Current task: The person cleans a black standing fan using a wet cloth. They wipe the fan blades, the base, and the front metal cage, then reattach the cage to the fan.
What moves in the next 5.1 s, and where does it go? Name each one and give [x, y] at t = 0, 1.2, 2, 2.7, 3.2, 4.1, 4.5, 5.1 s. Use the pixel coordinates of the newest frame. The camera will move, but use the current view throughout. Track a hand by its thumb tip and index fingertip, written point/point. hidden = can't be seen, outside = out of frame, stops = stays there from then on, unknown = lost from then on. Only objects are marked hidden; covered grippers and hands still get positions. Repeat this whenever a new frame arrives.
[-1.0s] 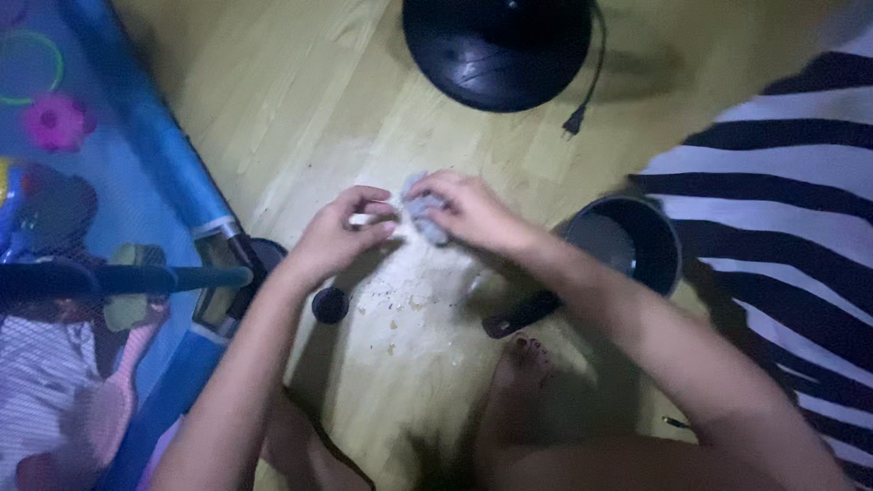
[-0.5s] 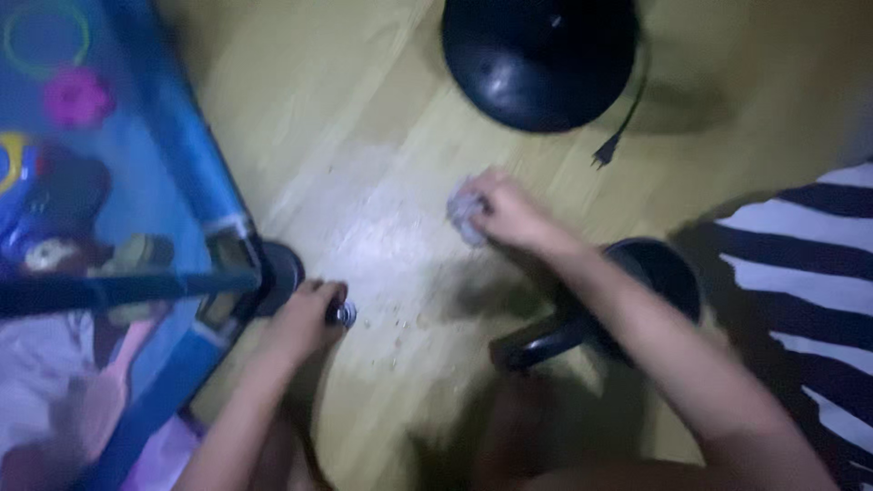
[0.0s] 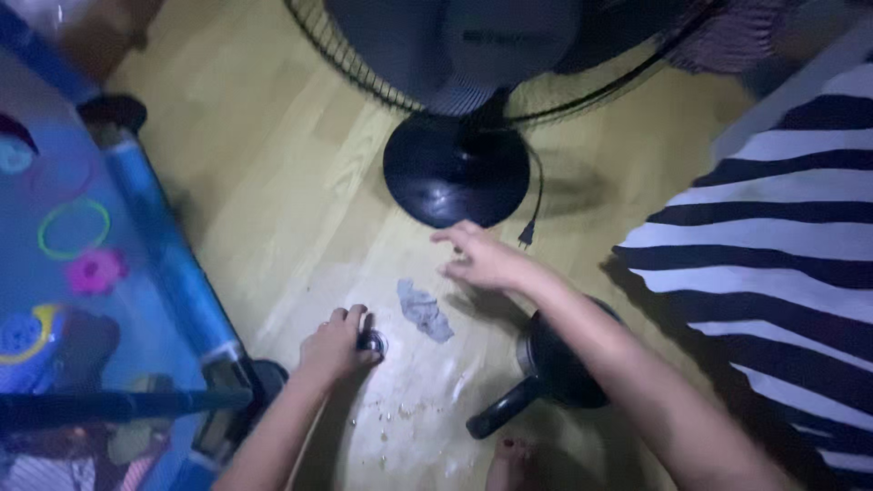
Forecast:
front wire fan cage: [498, 41] [492, 10] outside [501, 3] [480, 7] [444, 18] [459, 17] [466, 13]
black standing fan: [471, 116] [471, 37] [482, 20] [493, 22] [489, 13] [484, 25] [488, 20] [492, 15]
left hand: [373, 343]/[361, 306] outside outside outside outside unknown
right hand: [444, 273]/[433, 239] [326, 171]/[325, 136] [355, 127]/[356, 91] unknown

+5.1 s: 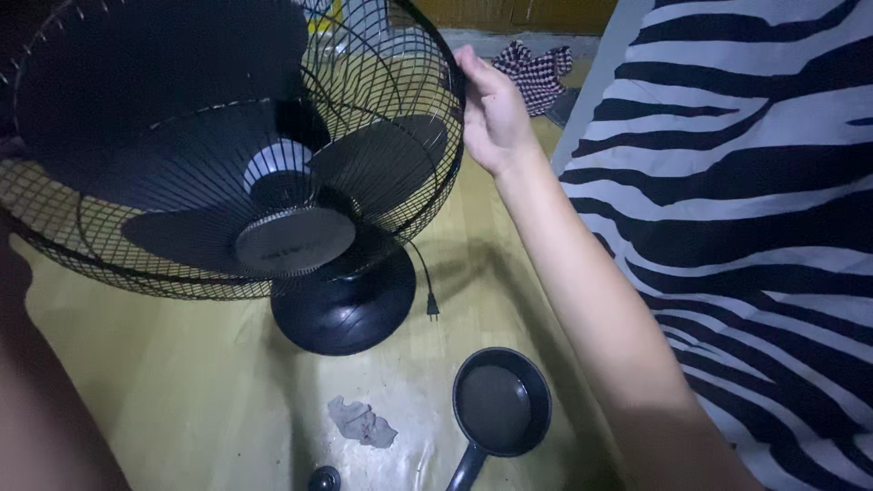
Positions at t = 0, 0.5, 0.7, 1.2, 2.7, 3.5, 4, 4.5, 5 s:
round black blade cap: [325, 480] [325, 480] [325, 480] [325, 480] [325, 480] [325, 480] outside [277, 183] [290, 183]
front wire fan cage: [273, 184] [275, 190] [283, 188] [283, 187] [270, 217] [223, 332] [196, 336] [188, 391] [157, 372]
black standing fan: [289, 184] [275, 196] [273, 190] [235, 193] [178, 278] stops
left hand: outside/[12, 145] outside outside outside outside outside [24, 290]/[57, 317] [131, 323]/[129, 354] [40, 291]/outside
right hand: [471, 52]/[446, 60] [499, 70]/[467, 78] [468, 155]/[440, 155] [420, 222]/[406, 215] [411, 260]/[408, 253] [353, 451]/[334, 446] outside [290, 217]/[273, 184] [277, 212]/[300, 187]

